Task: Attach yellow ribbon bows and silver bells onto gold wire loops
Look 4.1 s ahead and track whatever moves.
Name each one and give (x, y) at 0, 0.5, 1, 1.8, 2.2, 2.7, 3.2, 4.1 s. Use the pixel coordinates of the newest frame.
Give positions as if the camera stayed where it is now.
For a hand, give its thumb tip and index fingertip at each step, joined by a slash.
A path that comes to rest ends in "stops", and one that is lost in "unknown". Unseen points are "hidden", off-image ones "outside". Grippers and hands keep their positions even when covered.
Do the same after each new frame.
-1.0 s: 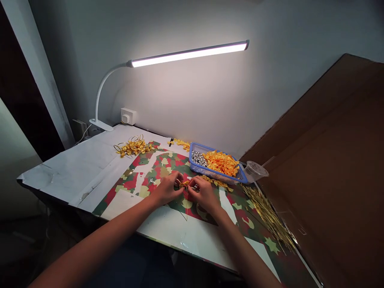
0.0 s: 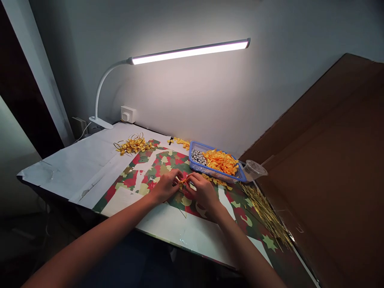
yellow ribbon bow with gold wire loop: (183, 183) (186, 182) (185, 181) (184, 178) (183, 177) (180, 174) (185, 180) (180, 170)
left hand: (179, 183)/(182, 180) (183, 180)/(181, 178) (182, 179)/(182, 181) (181, 179)/(181, 176) (181, 179)/(179, 175) (178, 176)/(176, 174) (184, 180)/(181, 176) (181, 171)/(176, 166)
right hand: (188, 183)/(187, 186) (188, 182)/(191, 187) (189, 180)/(188, 182) (185, 181)/(183, 184) (182, 180)/(182, 184) (191, 185)/(191, 188) (223, 172)/(217, 172) (183, 165)/(178, 160)

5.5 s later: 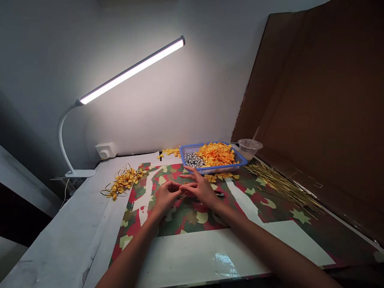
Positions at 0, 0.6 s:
right hand: (182, 186)/(182, 167) (185, 182)/(186, 186)

